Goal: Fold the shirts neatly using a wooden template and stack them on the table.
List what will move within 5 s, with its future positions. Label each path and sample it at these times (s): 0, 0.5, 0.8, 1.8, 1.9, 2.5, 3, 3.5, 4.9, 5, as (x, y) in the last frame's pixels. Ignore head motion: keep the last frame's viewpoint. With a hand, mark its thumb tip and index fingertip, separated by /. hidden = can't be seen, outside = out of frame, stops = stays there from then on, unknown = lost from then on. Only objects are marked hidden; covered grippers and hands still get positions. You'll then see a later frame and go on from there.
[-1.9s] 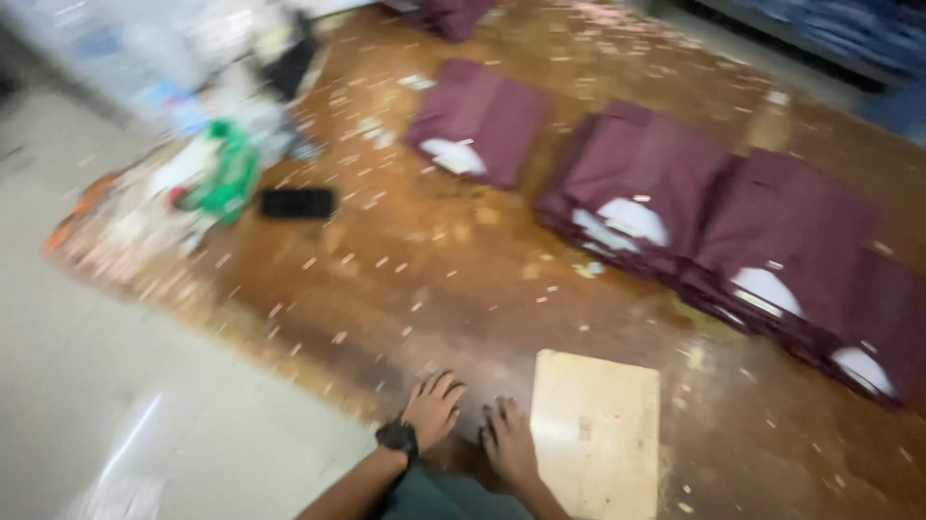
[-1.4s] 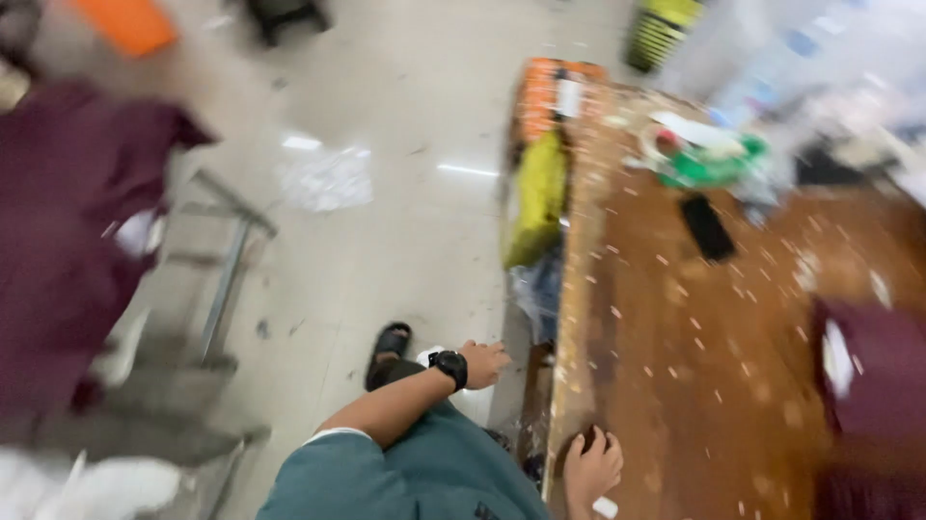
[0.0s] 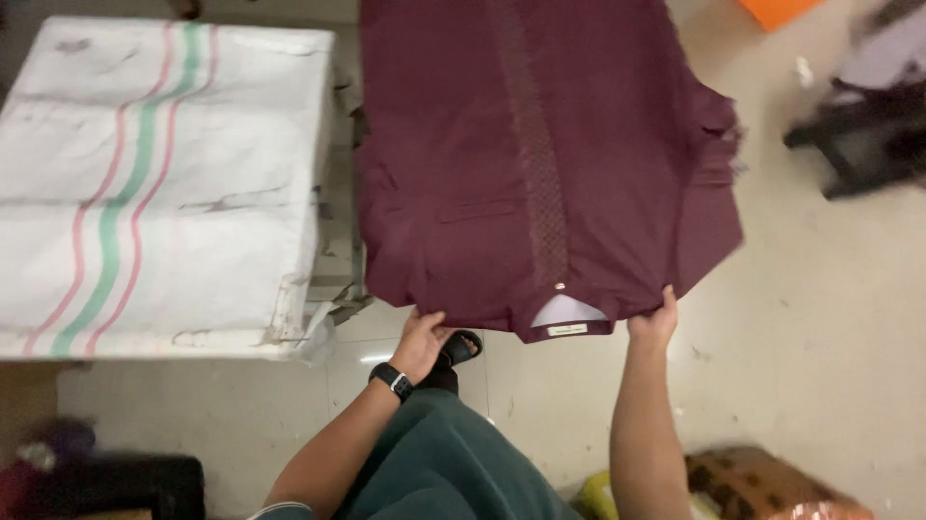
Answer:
maroon shirt: (538, 166) (642, 378) outside outside outside outside outside stops
left hand: (442, 313)/(437, 300) (594, 401)/(579, 399) outside outside outside outside outside outside outside outside
right hand: (671, 279)/(660, 273) outside outside outside outside outside outside outside outside outside

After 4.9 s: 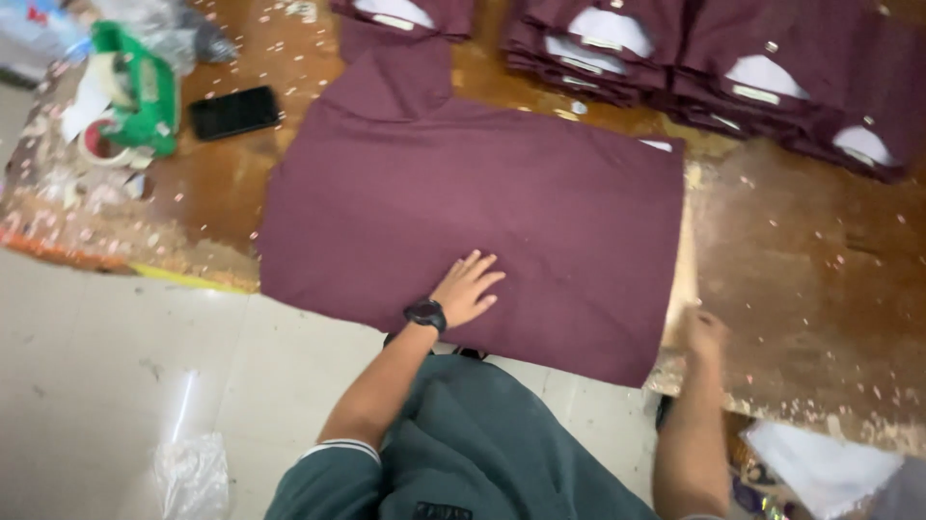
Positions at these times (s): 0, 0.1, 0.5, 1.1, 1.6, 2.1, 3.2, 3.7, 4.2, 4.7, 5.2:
maroon shirt: (477, 224) (477, 224) (477, 224) (477, 224) (477, 224) (487, 233) (465, 206) (468, 195) (479, 186) (464, 208) (443, 241)
wooden template board: (683, 282) (705, 278) (706, 238) (305, 218) (328, 216) (263, 224) stops
left hand: (491, 295)/(500, 272) (441, 278)/(445, 258) (288, 281)/(273, 260) (225, 252)/(203, 229) (229, 247)/(210, 227) (301, 316)/(298, 301) (354, 254)/(357, 230) (389, 267)/(398, 244) (350, 58)/(332, 49) (303, 157)/(303, 152) (342, 203)/(346, 179)
right hand: (689, 307)/(690, 311) (747, 324)/(747, 328) (784, 257)/(791, 266) (351, 173)/(355, 163) (486, 312)/(508, 305) (495, 343)/(483, 334) (469, 302)/(490, 284) (595, 269)/(615, 253) (618, 153)/(630, 119) (645, 235)/(645, 228) (561, 285)/(578, 258)

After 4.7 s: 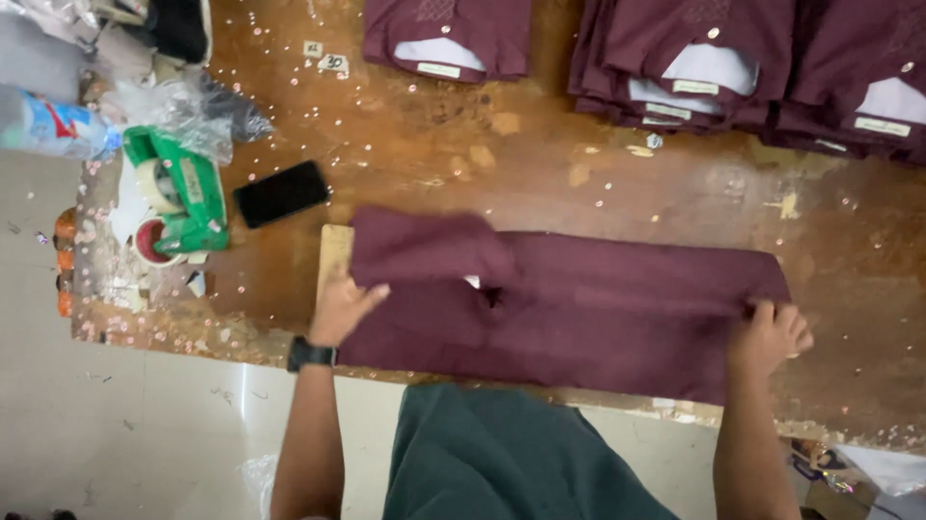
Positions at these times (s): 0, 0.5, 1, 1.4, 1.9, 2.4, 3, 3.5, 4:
maroon shirt: (557, 308) (533, 336) (551, 337) (551, 337) (553, 352) (539, 356) (513, 354) (512, 345) (516, 353)
left hand: (387, 284)/(383, 271) (430, 319)/(431, 293) (514, 360)/(512, 333) (617, 383)/(609, 352) (701, 437)/(724, 398) (709, 418)/(706, 387) (583, 421)/(554, 413) (616, 401)/(607, 376) (615, 438)/(607, 408)
right hand: (753, 313)/(754, 304) (659, 368)/(676, 337) (667, 338)/(688, 312) (787, 343)/(804, 329) (754, 322)/(760, 298) (711, 302)/(713, 286) (658, 380)/(627, 370) (649, 319)/(646, 292) (666, 381)/(641, 379)

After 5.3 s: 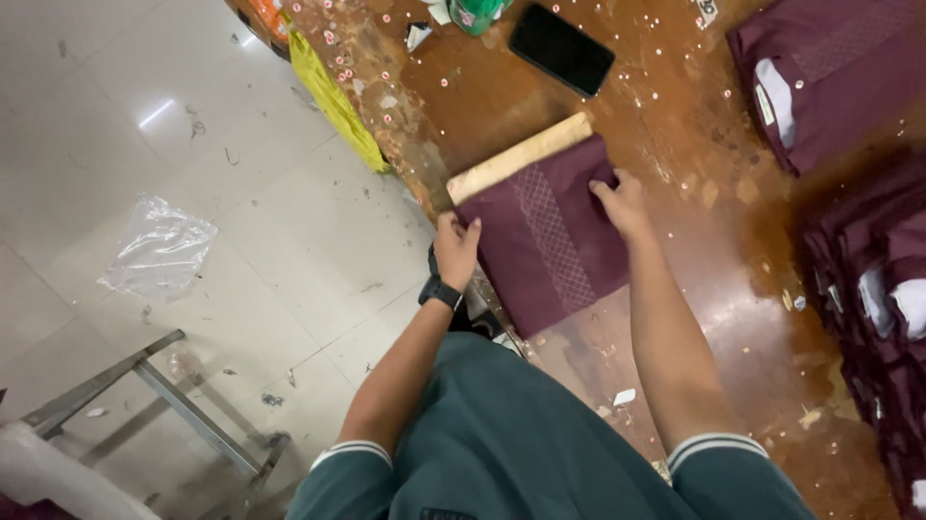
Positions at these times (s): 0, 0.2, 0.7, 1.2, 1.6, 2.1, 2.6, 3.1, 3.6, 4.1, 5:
maroon shirt: (547, 238) (589, 213) (576, 255) (578, 267) (574, 266) (572, 262) (566, 247) (566, 245) (568, 239) (565, 237) (585, 253)
wooden template board: (521, 157) (595, 198) (566, 332) (558, 331) stops
left hand: (474, 218)/(460, 217) (489, 251)/(483, 244) (501, 324)/(506, 302) (509, 323)/(505, 301) (505, 318)/(502, 298) (503, 316)/(501, 298) (502, 310)/(494, 291) (512, 306)/(503, 288) (510, 302)/(498, 284) (513, 300)/(497, 281) (577, 244)/(591, 218)
right hand: (594, 181)/(608, 170) (660, 216)/(666, 202) (636, 303)/(631, 291) (629, 343)/(630, 306) (631, 341)/(640, 298) (624, 326)/(633, 281) (621, 296)/(638, 274) (635, 285)/(640, 275) (642, 274)/(636, 272) (628, 278)/(634, 272) (576, 338)/(571, 336)

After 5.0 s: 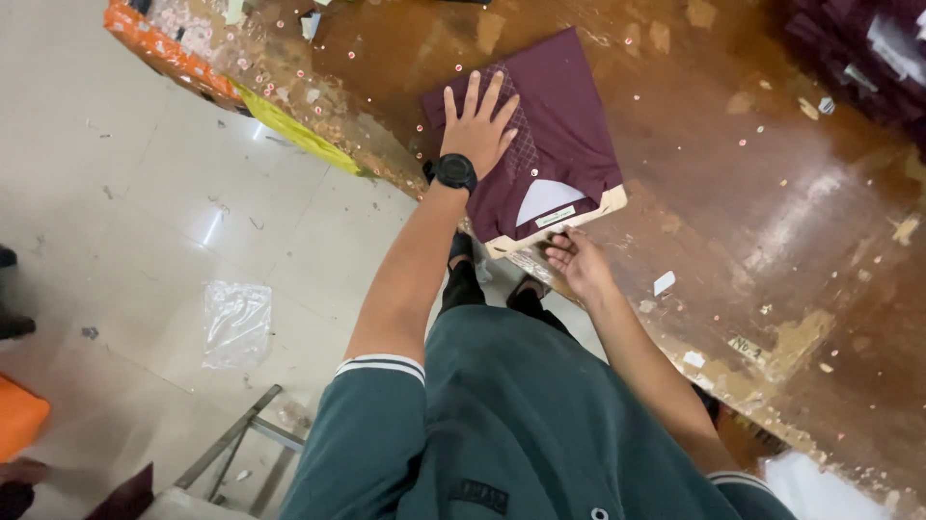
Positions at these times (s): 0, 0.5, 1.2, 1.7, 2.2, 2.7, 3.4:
maroon shirt: (528, 137) (523, 132) (508, 127) (548, 214) (711, 277) outside outside
wooden template board: (557, 230) (662, 343) (773, 227) stops
left hand: (514, 131)/(516, 99) (510, 129)/(514, 95) (470, 195)/(448, 186) (490, 211)/(492, 189) (683, 259)/(690, 227) outside outside
right hand: (569, 231)/(563, 231) (674, 396)/(679, 415) (583, 141)/(603, 132) (584, 276)/(637, 242) (751, 346)/(759, 305) outside outside

